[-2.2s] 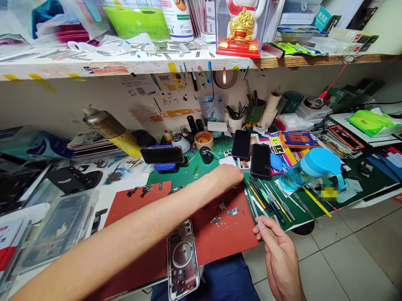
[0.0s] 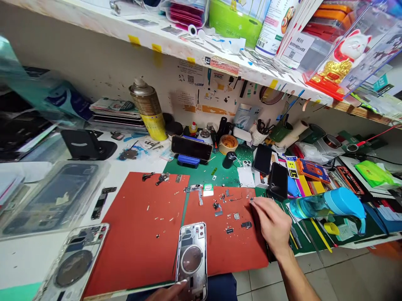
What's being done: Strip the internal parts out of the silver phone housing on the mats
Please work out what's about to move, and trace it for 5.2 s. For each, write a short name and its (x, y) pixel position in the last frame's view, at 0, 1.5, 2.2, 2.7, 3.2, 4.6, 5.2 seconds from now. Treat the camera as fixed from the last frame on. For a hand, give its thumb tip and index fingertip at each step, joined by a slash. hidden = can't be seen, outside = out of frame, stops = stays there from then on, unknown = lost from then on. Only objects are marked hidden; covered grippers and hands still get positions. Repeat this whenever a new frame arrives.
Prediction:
silver phone housing with clear back and ring: (192, 261) (192, 261) (192, 261) (192, 261) (192, 261) (192, 261) (184, 292)
right hand: (258, 206)/(250, 203) (255, 197)/(252, 196) (253, 190)/(256, 195) (248, 225)/(247, 227) (259, 201)/(253, 201) (221, 289)/(215, 300) outside

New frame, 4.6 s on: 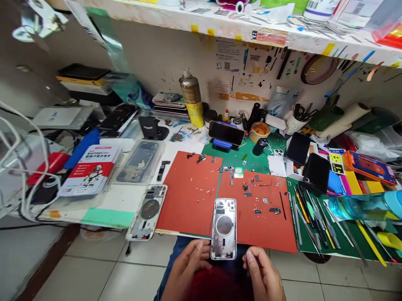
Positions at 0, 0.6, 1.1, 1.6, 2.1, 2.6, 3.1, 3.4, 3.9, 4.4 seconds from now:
silver phone housing with clear back and ring: (224, 228) (216, 247) (210, 267) (208, 266) (207, 266) (208, 263) (206, 261) (203, 260) (209, 272) (207, 270)
left hand: (205, 243)/(211, 249) (209, 237)/(213, 226) (214, 239)/(214, 219) (212, 239)/(210, 216) (214, 238)/(208, 218) (215, 237)/(205, 219) (214, 235)/(203, 217) (211, 234)/(203, 217) (214, 242)/(213, 216) (213, 241)/(215, 214)
right hand: (248, 252)/(242, 261) (233, 266)/(226, 273) (227, 256)/(220, 264) (228, 253)/(223, 258) (226, 249)/(226, 245) (224, 251)/(219, 248) (223, 251)/(217, 247) (221, 257)/(213, 247) (216, 247)/(220, 237) (212, 258)/(217, 242)

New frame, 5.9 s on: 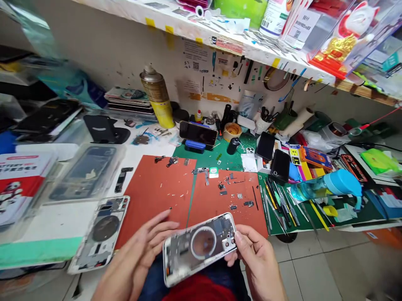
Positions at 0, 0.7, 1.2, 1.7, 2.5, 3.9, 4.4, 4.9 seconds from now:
silver phone housing with clear back and ring: (200, 248) (186, 231) (187, 234) (188, 234) (189, 231) (186, 238) (191, 242) (188, 235)
left hand: (157, 226)/(171, 215) (184, 221)/(183, 213) (188, 223)/(188, 221) (186, 224)/(184, 214) (196, 230)/(190, 220) (200, 240)/(187, 238) (200, 244)/(190, 239) (196, 236)/(190, 231)
right hand: (236, 232)/(226, 232) (259, 182)/(254, 183) (250, 180)/(252, 181) (251, 179)/(252, 179) (241, 203)/(237, 205) (205, 252)/(202, 253) (207, 256)/(211, 253) (256, 183)/(253, 183)

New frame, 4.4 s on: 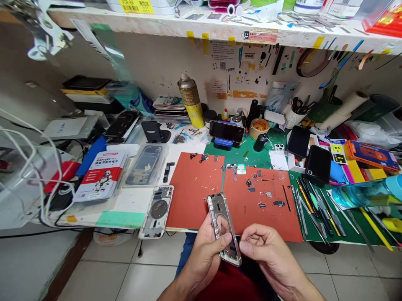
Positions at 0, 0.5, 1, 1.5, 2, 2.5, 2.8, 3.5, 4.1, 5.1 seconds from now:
left hand: (233, 233)/(223, 227) (228, 225)/(222, 220) (224, 229)/(221, 204) (227, 227)/(218, 221) (230, 229)/(219, 218) (230, 230)/(221, 218) (231, 231)/(221, 219) (230, 230)/(219, 222) (231, 230)/(220, 225) (225, 230)/(221, 203)
right hand: (241, 245)/(243, 242) (286, 180)/(283, 180) (287, 176)/(286, 181) (243, 231)/(239, 226) (238, 233)/(237, 223) (239, 233)/(236, 226) (240, 232)/(235, 230) (244, 237)/(235, 224) (249, 237)/(239, 220) (226, 243)/(231, 240)

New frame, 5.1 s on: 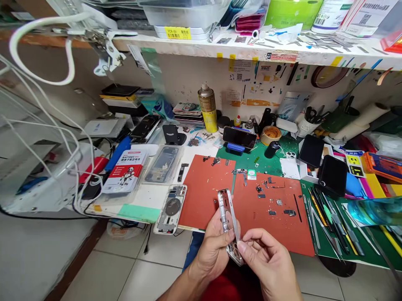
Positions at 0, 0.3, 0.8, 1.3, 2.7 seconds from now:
left hand: (237, 232)/(232, 206) (237, 232)/(233, 202) (235, 234)/(233, 201) (238, 232)/(231, 219) (234, 231)/(231, 201)

